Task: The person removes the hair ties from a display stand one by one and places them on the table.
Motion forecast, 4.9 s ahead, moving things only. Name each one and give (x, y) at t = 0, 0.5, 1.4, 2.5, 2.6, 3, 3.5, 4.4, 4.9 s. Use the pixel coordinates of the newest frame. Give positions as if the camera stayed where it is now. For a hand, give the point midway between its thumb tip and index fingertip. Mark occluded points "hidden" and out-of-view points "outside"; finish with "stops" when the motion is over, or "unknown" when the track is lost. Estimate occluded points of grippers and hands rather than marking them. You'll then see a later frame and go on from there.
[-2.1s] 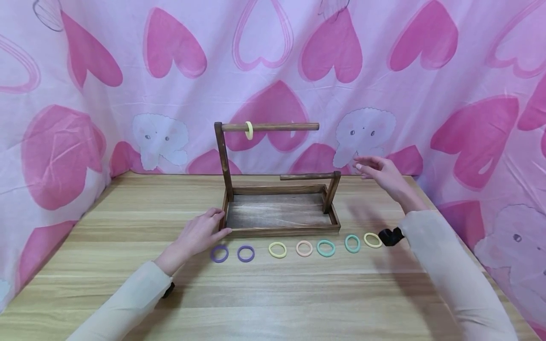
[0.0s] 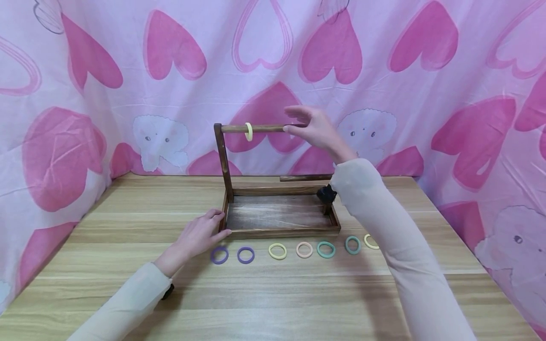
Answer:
pale yellow hair tie: (249, 132) (249, 132) (249, 132) (249, 132) (249, 132) (253, 131) (264, 129) (286, 127) (299, 126)
right hand: (285, 118) (269, 119) (251, 127) (245, 132) (245, 132) (250, 131) (261, 130) (284, 129) (296, 127)

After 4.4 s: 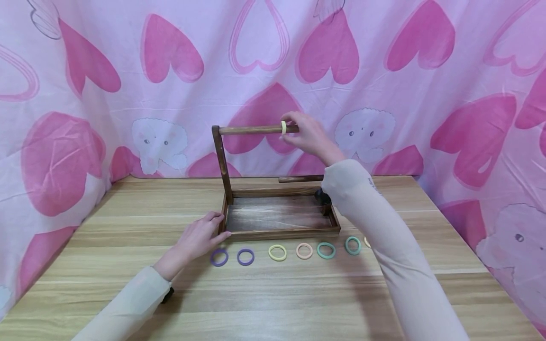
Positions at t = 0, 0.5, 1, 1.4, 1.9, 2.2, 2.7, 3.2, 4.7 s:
pale yellow hair tie: (283, 128) (296, 127) (307, 127) (316, 127) (328, 131) (337, 135) (344, 148) (349, 162) (388, 207)
right hand: (281, 130) (293, 128) (304, 129) (313, 127) (328, 129) (336, 135) (344, 148) (350, 163) (390, 207)

